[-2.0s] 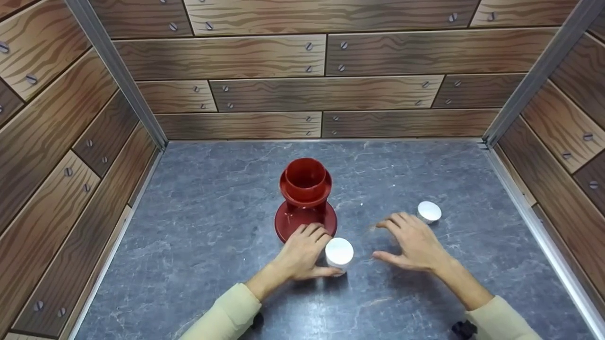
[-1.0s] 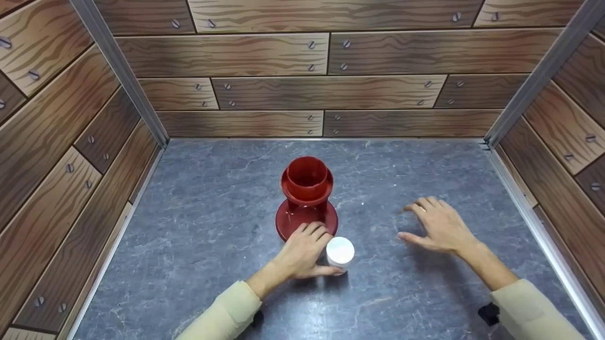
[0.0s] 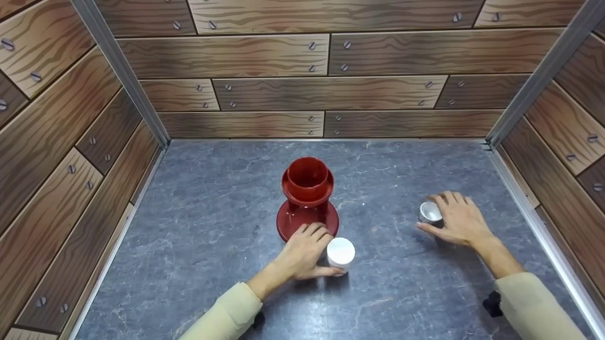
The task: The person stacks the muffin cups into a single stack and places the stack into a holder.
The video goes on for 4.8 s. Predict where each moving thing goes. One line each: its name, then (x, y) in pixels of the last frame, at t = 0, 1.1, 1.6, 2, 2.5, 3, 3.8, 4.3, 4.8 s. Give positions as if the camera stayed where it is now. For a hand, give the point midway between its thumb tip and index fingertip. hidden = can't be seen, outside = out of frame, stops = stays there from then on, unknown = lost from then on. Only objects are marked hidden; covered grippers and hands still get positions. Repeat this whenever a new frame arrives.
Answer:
white muffin cup: (430, 212) (431, 213) (430, 213) (430, 215) (423, 218) (409, 219) (386, 223) (369, 232) (355, 241)
right hand: (428, 214) (433, 214) (433, 215) (432, 215) (426, 219) (412, 221) (389, 226) (372, 234) (359, 242)

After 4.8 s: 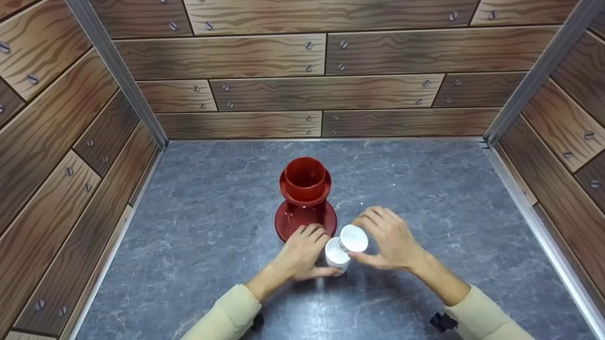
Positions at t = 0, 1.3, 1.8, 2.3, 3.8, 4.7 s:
stack of white muffin cups: (337, 255) (337, 257) (338, 257) (338, 257) (336, 253) (331, 242)
white muffin cup: (354, 240) (342, 246) (340, 249) (340, 251) (337, 247) (332, 238)
left hand: (343, 259) (342, 258) (343, 258) (342, 260) (338, 258) (331, 249)
right hand: (357, 241) (344, 247) (342, 250) (342, 252) (342, 249) (336, 240)

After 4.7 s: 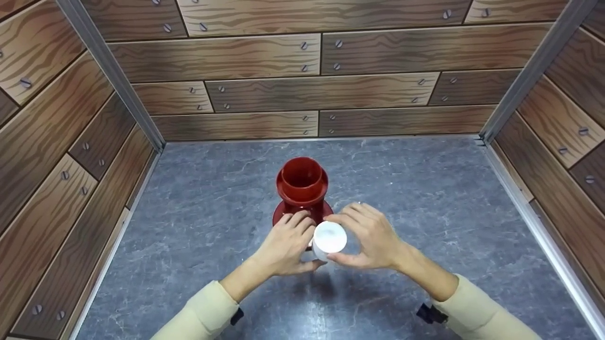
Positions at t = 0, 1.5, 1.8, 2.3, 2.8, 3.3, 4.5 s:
stack of white muffin cups: (329, 242) (319, 205) (315, 196) (308, 178) (303, 167) (302, 163) (302, 162)
white muffin cup: (330, 238) (321, 203) (316, 194) (309, 176) (304, 163) (303, 158) (302, 157)
left hand: (328, 248) (317, 212) (314, 203) (309, 188) (305, 179) stops
right hand: (333, 240) (328, 204) (323, 196) (317, 179) (314, 167) (312, 162) (310, 163)

